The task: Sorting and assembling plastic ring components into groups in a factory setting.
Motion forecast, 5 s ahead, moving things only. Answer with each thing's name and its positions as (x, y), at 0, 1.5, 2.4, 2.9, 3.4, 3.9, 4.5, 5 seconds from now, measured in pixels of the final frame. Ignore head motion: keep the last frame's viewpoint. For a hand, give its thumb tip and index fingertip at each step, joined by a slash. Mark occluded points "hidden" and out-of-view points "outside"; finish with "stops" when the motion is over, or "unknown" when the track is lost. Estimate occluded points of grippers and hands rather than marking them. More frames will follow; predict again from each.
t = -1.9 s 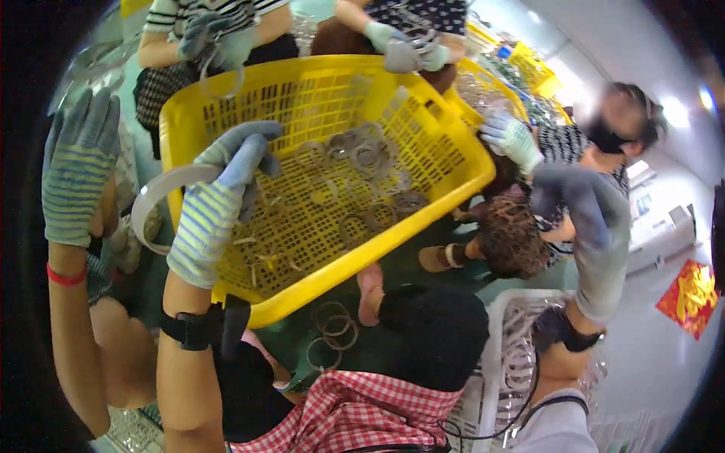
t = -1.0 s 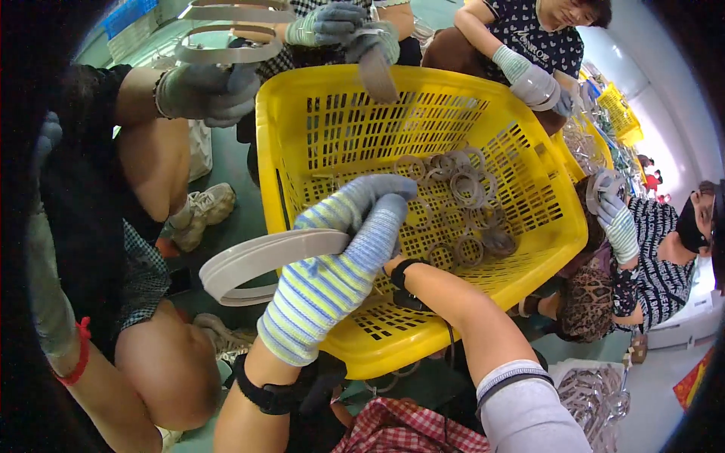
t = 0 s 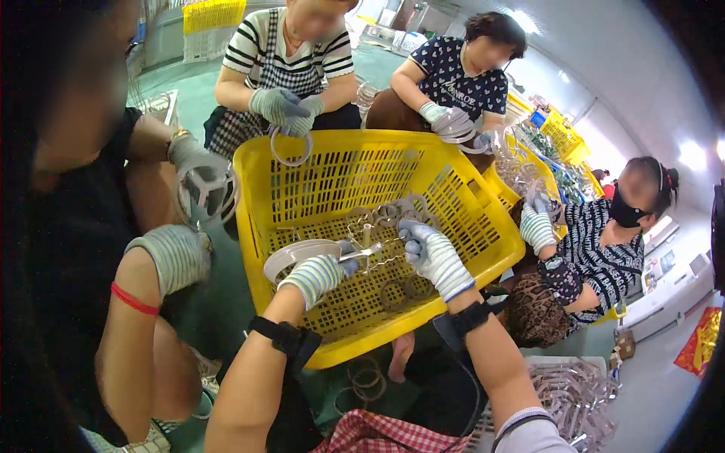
three-pronged metal rack: (372, 251) (416, 224) (435, 216) (428, 263) (441, 282) (433, 259) (422, 250) (434, 261)
pale gray plastic ring: (301, 260) (289, 260) (246, 268) (296, 268) (318, 268) (320, 275) (308, 261) (327, 292)
left hand: (354, 263)/(348, 253) (367, 229)/(373, 226) (294, 192)/(314, 186) (382, 240)/(387, 245) (404, 256)/(419, 256) (404, 255)/(411, 258) (388, 249)/(393, 256) (408, 281)/(410, 275)
right hand: (413, 222)/(404, 222) (416, 241)/(414, 220) (436, 232)/(417, 223) (448, 264)/(405, 280) (459, 283)/(417, 296) (437, 270)/(422, 266) (427, 262)/(411, 257) (430, 268)/(420, 271)

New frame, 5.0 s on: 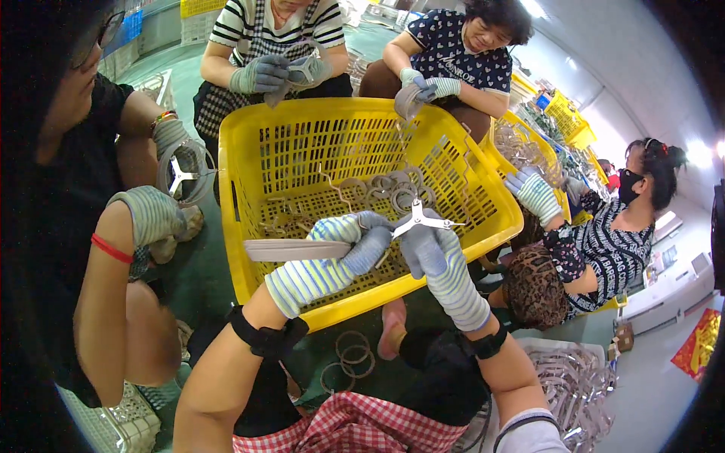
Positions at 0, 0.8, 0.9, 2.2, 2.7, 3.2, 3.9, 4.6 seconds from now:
three-pronged metal rack: (417, 220) (447, 223) (451, 220) (451, 231) (444, 233) (442, 226) (454, 221) (428, 254)
pale gray plastic ring: (297, 250) (286, 252) (281, 249) (297, 266) (306, 269) (301, 262) (330, 247) (360, 278)
left hand: (385, 240)/(389, 234) (384, 228)/(397, 229) (380, 223)/(392, 223) (392, 256)/(396, 240) (401, 255)/(410, 248) (395, 249)/(404, 244) (407, 281)/(407, 287) (420, 337)/(410, 321)
right hand: (412, 227)/(402, 233) (438, 229)/(429, 229) (437, 228)/(430, 226) (423, 244)/(430, 229) (434, 244)/(426, 236) (439, 239)/(424, 234) (431, 225)/(417, 227) (396, 304)/(379, 267)

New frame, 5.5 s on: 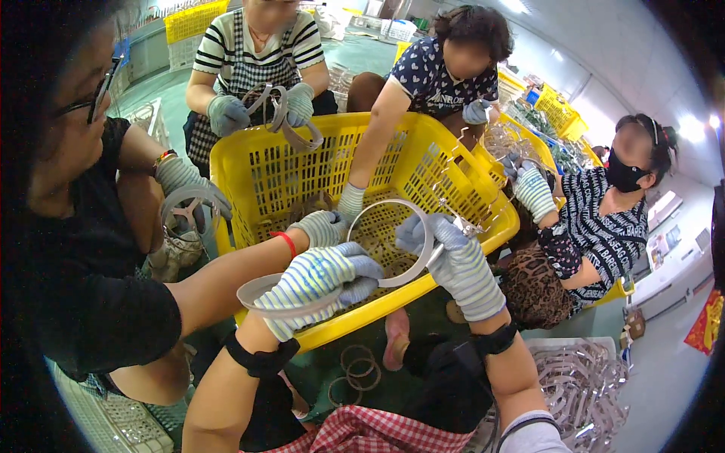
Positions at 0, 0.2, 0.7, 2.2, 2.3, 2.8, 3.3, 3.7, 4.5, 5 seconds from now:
three-pronged metal rack: (455, 224) (452, 219) (398, 235) (422, 218) (423, 219) (406, 235) (404, 237) (402, 229) (399, 227) (392, 227)
pale gray plastic ring: (390, 242) (352, 209) (339, 205) (372, 187) (378, 187) (390, 195) (394, 209) (386, 201) (401, 217) (397, 209)
pale gray plastic ring: (288, 297) (247, 251) (235, 243) (271, 277) (275, 278) (282, 294) (287, 305) (279, 294) (278, 304) (275, 290)
left hand: (359, 280)/(376, 269) (331, 220)/(340, 220) (302, 199)/(319, 197) (360, 232)/(349, 205) (365, 235)/(354, 206) (368, 253)/(331, 186) (377, 264)/(343, 211) (365, 256)/(324, 187) (357, 253)/(353, 233) (363, 253)/(336, 194)
right hand: (439, 217)/(423, 222) (432, 232)/(427, 226) (411, 251)/(402, 227) (429, 224)/(429, 201) (429, 224)/(429, 201) (415, 242)/(396, 263) (405, 247)/(391, 264) (407, 235)/(394, 252) (401, 242)/(384, 248) (407, 232)/(385, 244)

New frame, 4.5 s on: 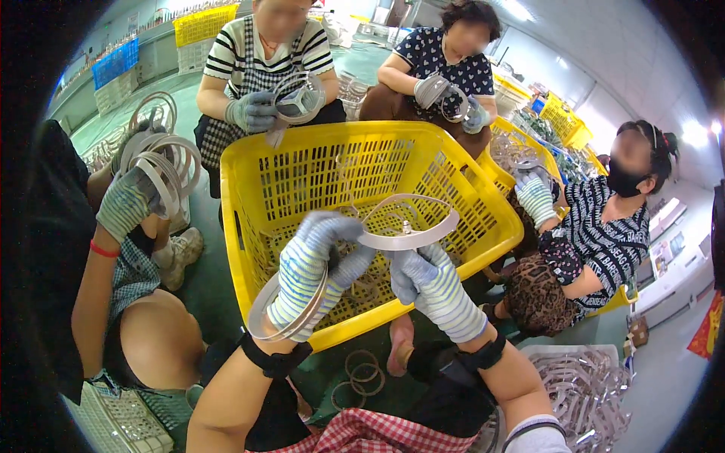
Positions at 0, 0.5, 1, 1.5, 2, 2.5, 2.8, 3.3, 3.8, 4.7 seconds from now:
three-pronged metal rack: (406, 232) (399, 232) (403, 240) (413, 259) (396, 271) (400, 267) (431, 238) (460, 223) (407, 247) (424, 227)
pale gray plastic ring: (408, 223) (404, 215) (397, 226) (414, 256) (399, 265) (403, 261) (433, 226) (473, 211) (403, 247) (425, 224)
pale gray plastic ring: hidden hidden hidden hidden hidden hidden (388, 268) (401, 232) (342, 205) (370, 200)
pale gray plastic ring: (288, 304) (285, 290) (276, 288) (338, 290) (348, 299) (354, 302) (365, 273) (267, 290) (238, 241) (263, 266)
left hand: (366, 256)/(362, 237) (371, 257)/(346, 200) (359, 258)/(357, 224) (402, 335)/(394, 318) (391, 333)/(404, 326) (398, 336)/(396, 327) (404, 321)/(388, 295) (371, 274)/(380, 260) (308, 196)/(324, 200) (347, 240)/(346, 222)
right hand: (408, 247)/(391, 252) (413, 237)/(392, 249) (415, 241)/(389, 264) (383, 278)/(367, 265) (376, 308)/(357, 281) (381, 311)/(362, 285) (417, 241)/(398, 224) (452, 212)/(438, 212) (414, 260)/(414, 240) (431, 244)/(429, 227)

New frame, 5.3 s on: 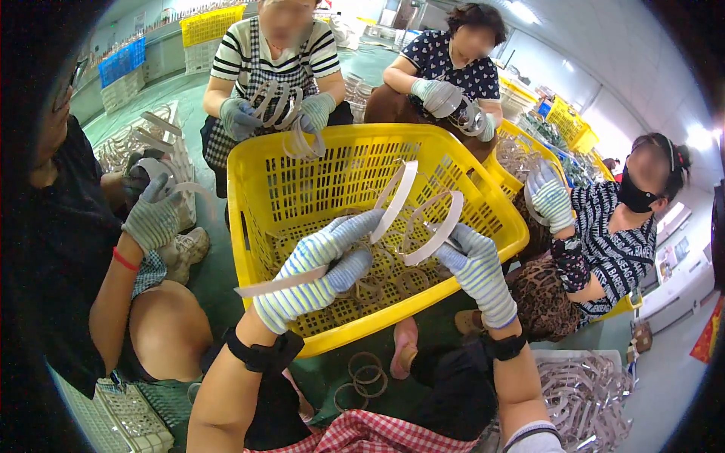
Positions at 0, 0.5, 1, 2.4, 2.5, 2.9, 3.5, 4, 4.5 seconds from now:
three-pronged metal rack: (431, 230) (415, 251) (414, 239) (453, 235) (455, 233) (406, 250) (413, 243) stops
pale gray plastic ring: (433, 228) (416, 245) (406, 230) (460, 230) (462, 229) (400, 245) (407, 241) (411, 241) (415, 238)
pale gray plastic ring: (393, 202) (391, 210) (390, 207) (467, 209) (471, 206) (376, 231) (380, 231) (383, 229) (392, 221)
pale gray plastic ring: (281, 283) (269, 267) (287, 297) (398, 257) (399, 244) (327, 207) (349, 204) (353, 209) (368, 206)
left hand: (367, 260)/(379, 220) (341, 227)/(346, 196) (360, 246)/(357, 209) (375, 293)/(374, 282) (380, 289)/(375, 281) (301, 192)/(318, 194) (332, 222)/(345, 209) (340, 229)/(353, 209) (299, 188)/(318, 175)
right hand: (435, 247)/(436, 234) (432, 257)/(410, 278) (417, 248)/(410, 252) (441, 232)/(426, 240) (441, 229)/(426, 235) (409, 267)/(407, 244) (418, 260)/(415, 238) (422, 259)/(419, 237) (430, 241)/(422, 258)

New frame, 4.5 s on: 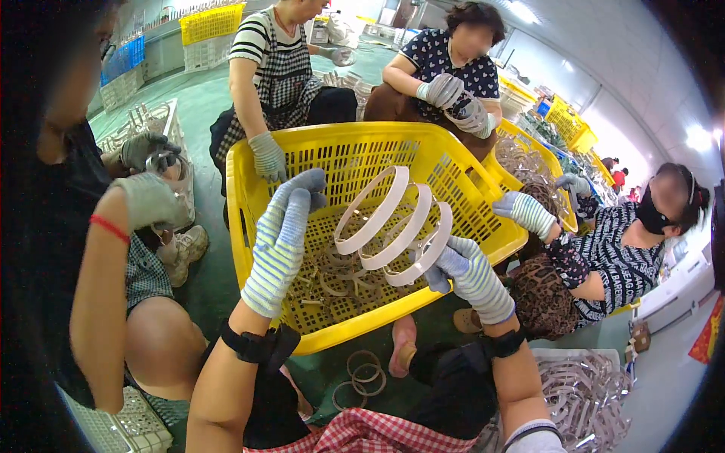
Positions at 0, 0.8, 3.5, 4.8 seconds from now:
three-pronged metal rack: (421, 249) (487, 260) outside hidden
pale gray plastic ring: (419, 243) (481, 252) outside hidden
pale gray plastic ring: (395, 226) (471, 230) outside hidden
pale gray plastic ring: (372, 211) (459, 206) outside hidden
large yellow plastic basket: (368, 229) (399, 244) (411, 270) (353, 239)
left hand: (301, 193)/(320, 180) (275, 177)/(289, 157) (341, 219)/(356, 197) (413, 352)/(412, 332)
right hand: (434, 247)/(425, 264) (493, 281)/(486, 271) outside (397, 124)/(386, 139)

